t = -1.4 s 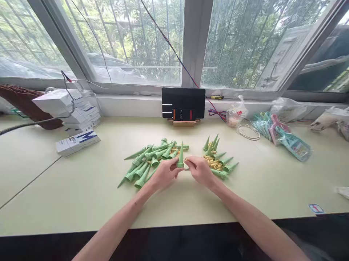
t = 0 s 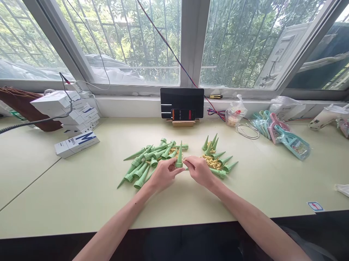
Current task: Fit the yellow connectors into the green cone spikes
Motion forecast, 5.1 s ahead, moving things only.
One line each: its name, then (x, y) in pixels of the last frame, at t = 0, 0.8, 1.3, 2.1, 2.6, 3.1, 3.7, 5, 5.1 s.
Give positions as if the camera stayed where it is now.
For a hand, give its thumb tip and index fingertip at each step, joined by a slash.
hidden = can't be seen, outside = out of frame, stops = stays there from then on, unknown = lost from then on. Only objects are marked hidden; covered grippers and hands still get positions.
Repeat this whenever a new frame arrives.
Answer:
left hand: (185, 169)/(175, 171) (182, 169)/(179, 165) (183, 169)/(181, 164) (182, 167)/(183, 161) (183, 166)/(182, 156) (183, 168)/(184, 165) (183, 169)/(183, 167) (183, 169)/(180, 168) (183, 168)/(180, 167)
right hand: (185, 161)/(185, 168) (184, 164)/(186, 168) (183, 161)/(187, 165) (184, 158)/(189, 164) (183, 159)/(187, 167) (183, 160)/(188, 170) stops

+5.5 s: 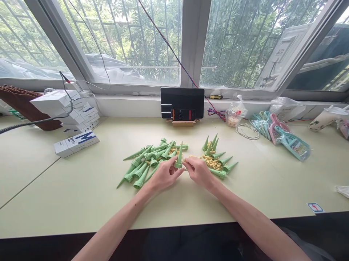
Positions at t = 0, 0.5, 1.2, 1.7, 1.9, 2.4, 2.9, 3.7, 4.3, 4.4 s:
left hand: (183, 169)/(179, 168) (182, 165)/(181, 161) (181, 166)/(182, 160) (181, 166)/(184, 159) (181, 166)/(184, 158) (182, 166)/(185, 157) (182, 166)/(182, 156) (182, 168)/(183, 162) (181, 168)/(182, 165) (181, 168)/(181, 165)
right hand: (185, 162)/(189, 170) (184, 162)/(184, 163) (183, 165)/(188, 170) (183, 162)/(188, 169) (183, 161)/(188, 167) (184, 158)/(189, 165) (184, 158)/(187, 165) (183, 161)/(187, 171) (183, 165)/(191, 173) (183, 165)/(191, 173)

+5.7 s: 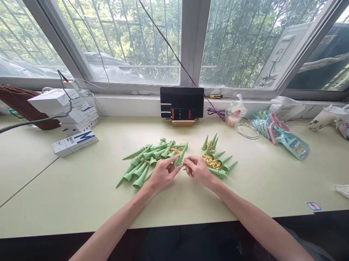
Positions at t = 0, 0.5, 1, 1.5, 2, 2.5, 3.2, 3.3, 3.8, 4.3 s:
left hand: (181, 167)/(182, 156) (181, 166)/(183, 155) (181, 166)/(183, 155) (182, 168)/(183, 158) (182, 168)/(183, 160) (182, 167)/(182, 157) (183, 168)/(185, 159) (184, 169)/(185, 161) (184, 170)/(187, 164) (185, 171)/(188, 163)

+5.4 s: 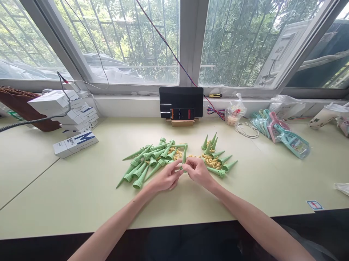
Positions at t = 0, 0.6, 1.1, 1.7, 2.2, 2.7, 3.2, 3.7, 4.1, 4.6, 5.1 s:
green cone spike: (184, 156) (182, 155) (178, 152) (177, 161) (178, 168) stops
small yellow connector: hidden (183, 164) (180, 157) (182, 165) (183, 171) stops
small yellow connector: hidden hidden hidden hidden hidden hidden hidden (189, 158) (188, 154) (181, 158) (182, 159)
left hand: (185, 171)/(186, 161) (182, 167)/(184, 159) (181, 162)/(181, 160) (180, 169)/(180, 158) (183, 173)/(184, 166) (184, 171)/(181, 167) (181, 165)/(180, 168) (181, 165)/(179, 171) (179, 162)/(179, 166) stops
right hand: (183, 165)/(190, 171) (179, 168)/(187, 169) (182, 164)/(187, 166) (194, 150)/(194, 154) (193, 154)/(190, 157) (190, 156)/(187, 156) (189, 158)/(187, 162) (190, 158)/(187, 160) (189, 155)/(185, 155) (184, 163)/(181, 160) (184, 161)/(182, 159)

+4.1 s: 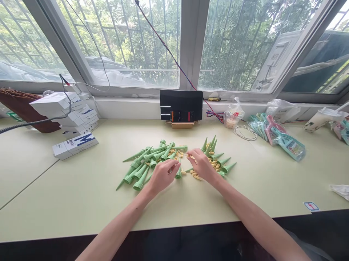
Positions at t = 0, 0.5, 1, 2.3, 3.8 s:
green cone spike: (179, 171) (179, 171) (179, 171) (179, 171) (181, 160)
small yellow connector: (184, 173) (184, 173) (184, 173) (184, 173) (182, 159)
small yellow connector: (188, 156) (181, 160) (182, 161) (187, 157) (191, 155)
left hand: (179, 164)/(179, 168) (178, 163)/(180, 165) (177, 163)/(179, 167) (181, 167)/(180, 169) (180, 159)/(179, 159)
right hand: (189, 157)/(185, 157) (185, 164)/(181, 162) (185, 163)/(182, 161) (189, 156)/(188, 160) (195, 151)/(193, 157)

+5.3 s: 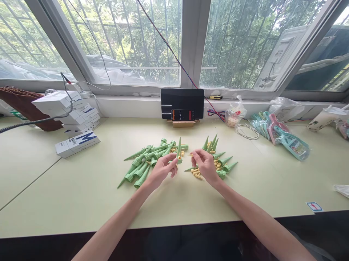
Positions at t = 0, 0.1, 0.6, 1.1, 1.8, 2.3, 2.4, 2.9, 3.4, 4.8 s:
small yellow connector: (190, 154) (190, 154) (189, 155) (187, 156) (184, 158) stops
right hand: (193, 152)/(191, 158) (193, 153)/(191, 158) (191, 155)/(190, 159) (190, 156)/(188, 158) (187, 159)/(185, 158) (187, 159)/(186, 158) (187, 158)/(186, 158) (187, 158)/(187, 159) (188, 157)/(188, 163) (186, 160)/(185, 159)

